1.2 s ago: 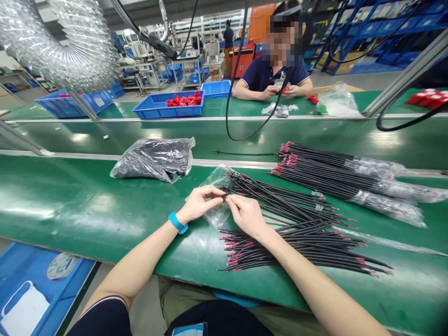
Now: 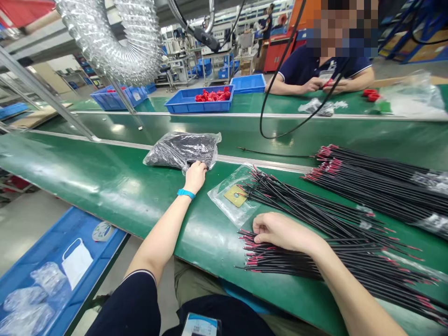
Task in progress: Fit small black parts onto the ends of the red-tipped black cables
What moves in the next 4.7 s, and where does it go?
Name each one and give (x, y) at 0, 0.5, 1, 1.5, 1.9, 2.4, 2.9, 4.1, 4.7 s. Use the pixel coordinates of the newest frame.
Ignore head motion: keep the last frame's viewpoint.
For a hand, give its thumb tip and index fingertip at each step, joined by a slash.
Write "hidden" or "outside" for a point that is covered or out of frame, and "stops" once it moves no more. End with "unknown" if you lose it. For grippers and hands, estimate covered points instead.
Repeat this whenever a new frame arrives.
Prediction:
red-tipped black cable: (315, 247) (307, 232) (305, 232) (308, 226) (306, 228) (307, 232) (306, 231) (321, 211) hidden
small black plastic part: hidden hidden hidden (239, 183) (244, 189) (251, 197) (250, 196) hidden hidden
left hand: (205, 169)/(207, 169) (202, 172)/(203, 174) (201, 172)/(202, 174) (240, 184)/(242, 181) (243, 190)/(244, 185) (253, 203)/(251, 199) (251, 200)/(249, 197) (203, 171)/(201, 175) (201, 176)/(200, 173)
right hand: (255, 237)/(262, 238) (251, 201)/(242, 198) (251, 208)/(246, 209) (255, 196)/(251, 195) (256, 198)/(252, 195) (254, 199)/(250, 205) (253, 199)/(249, 202) (274, 189)/(268, 184) (259, 238)/(266, 240)

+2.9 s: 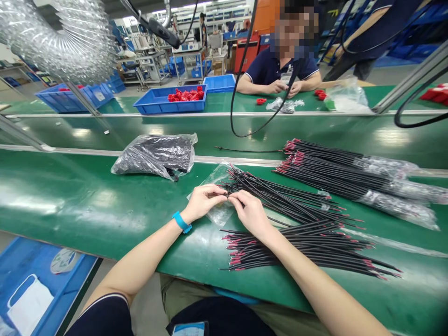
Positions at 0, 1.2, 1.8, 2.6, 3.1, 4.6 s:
red-tipped black cable: (278, 221) (289, 200) hidden hidden hidden hidden
red-tipped black cable: hidden hidden (290, 239) (288, 220) (279, 221) (282, 221)
left hand: (228, 198)/(227, 195) (180, 173)/(178, 178) (179, 179)/(177, 176) (181, 172)/(182, 173) (186, 173)/(190, 171) (221, 193)/(223, 184)
right hand: (231, 197)/(227, 201) (249, 185)/(243, 180) (239, 235)/(245, 235) (237, 205)/(236, 208) (227, 205)/(226, 208) (233, 197)/(228, 194)

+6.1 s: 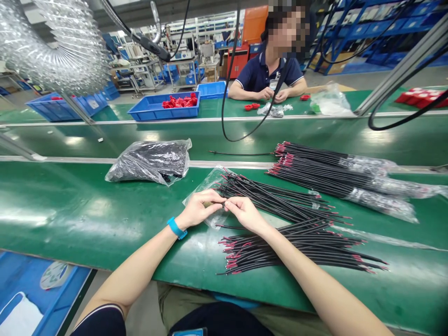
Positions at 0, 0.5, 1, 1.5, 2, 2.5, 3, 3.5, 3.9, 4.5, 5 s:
red-tipped black cable: hidden hidden hidden hidden hidden (277, 225) (271, 221) stops
small black plastic part: (223, 203) (222, 198) (218, 193) hidden hidden hidden hidden hidden hidden hidden hidden
small black plastic part: hidden hidden hidden hidden hidden hidden hidden (172, 168) (211, 187) (212, 189) (219, 197)
left hand: (223, 206)/(227, 202) (219, 203)/(222, 198) (213, 194)/(214, 193) (182, 170)/(182, 175) (170, 178)/(170, 173) (168, 178)/(169, 177) (168, 177)/(171, 175) (175, 170)/(177, 166) (212, 188)/(216, 184) (212, 189)/(215, 183) (219, 199)/(220, 187)
right hand: (225, 203)/(226, 213) (226, 201)/(223, 206) (226, 199)/(223, 199) (230, 198)/(227, 196) (228, 204)/(230, 202) (227, 212)/(228, 214) (222, 204)/(215, 202) (224, 203)/(217, 201) (228, 198)/(223, 195) (227, 201)/(222, 197) (226, 201)/(223, 200)

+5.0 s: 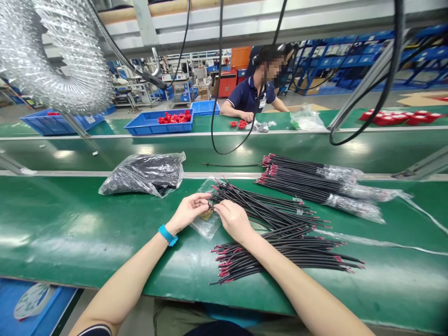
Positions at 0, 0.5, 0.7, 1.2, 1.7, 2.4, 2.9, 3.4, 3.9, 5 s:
bundle of red-tipped black cables with fittings: (263, 206) (263, 206) (263, 206) (263, 206) (263, 206) (263, 206) (263, 206) (264, 208) (263, 209) (331, 157)
left hand: (211, 207)/(211, 196) (209, 210)/(213, 199) (210, 208)/(210, 195) (212, 211)/(214, 193) (211, 212)/(212, 190) (214, 212)/(214, 195) (213, 211)/(213, 191) (201, 200)/(205, 197) (202, 201)/(207, 199) (261, 205)/(265, 187)
right hand: (217, 209)/(214, 208) (213, 207)/(211, 210) (215, 208)/(213, 209) (217, 210)/(216, 218) (217, 209)/(216, 216) (217, 210)/(215, 211) (218, 209)/(217, 209) (228, 214)/(240, 185) (238, 210)/(237, 184) (312, 152)/(318, 143)

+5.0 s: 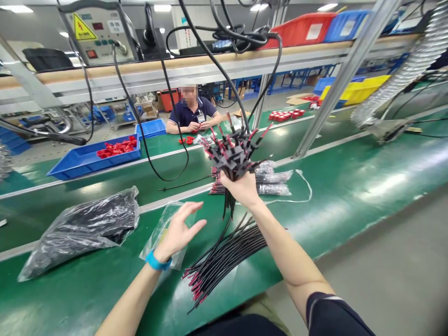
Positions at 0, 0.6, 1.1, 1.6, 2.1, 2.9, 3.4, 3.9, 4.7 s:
bundle of red-tipped black cables with fittings: (234, 173) (219, 180) (219, 183) (212, 182) (178, 172) (213, 205) (226, 201) stops
red-tipped black cable: hidden hidden hidden hidden hidden hidden (233, 228) (226, 222) (219, 220)
left hand: (204, 221)/(205, 204) (226, 192)/(223, 180) (224, 184)/(224, 175) unknown
right hand: (222, 173)/(225, 165) (208, 179)/(210, 172) (203, 183)/(211, 161) (205, 196)/(210, 156) (217, 222)/(214, 211) (253, 205)/(254, 199) (231, 212)/(225, 199) (203, 228)/(202, 230) (186, 226)/(183, 227)

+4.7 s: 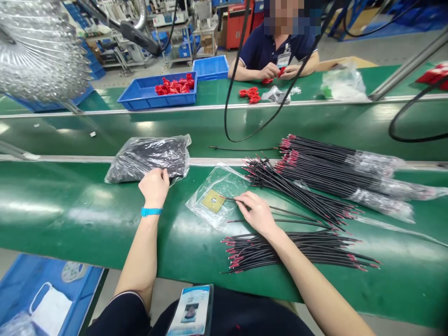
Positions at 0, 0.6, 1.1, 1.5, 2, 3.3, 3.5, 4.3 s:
small black plastic part: hidden hidden hidden (204, 180) (224, 194) (232, 206) stops
left hand: (166, 171)/(164, 178) (177, 179)/(177, 183) (180, 179)/(180, 180) (203, 184)/(201, 179) (224, 198)/(223, 193) (232, 211)/(230, 207) (232, 211)/(231, 207) (232, 215)/(231, 197)
right hand: (238, 201)/(232, 199) (231, 205)/(228, 204) (234, 204)/(231, 201) (240, 203)/(235, 200) (241, 203)/(236, 199) (237, 208)/(233, 209) (236, 209)/(233, 212) (236, 209)/(232, 207)

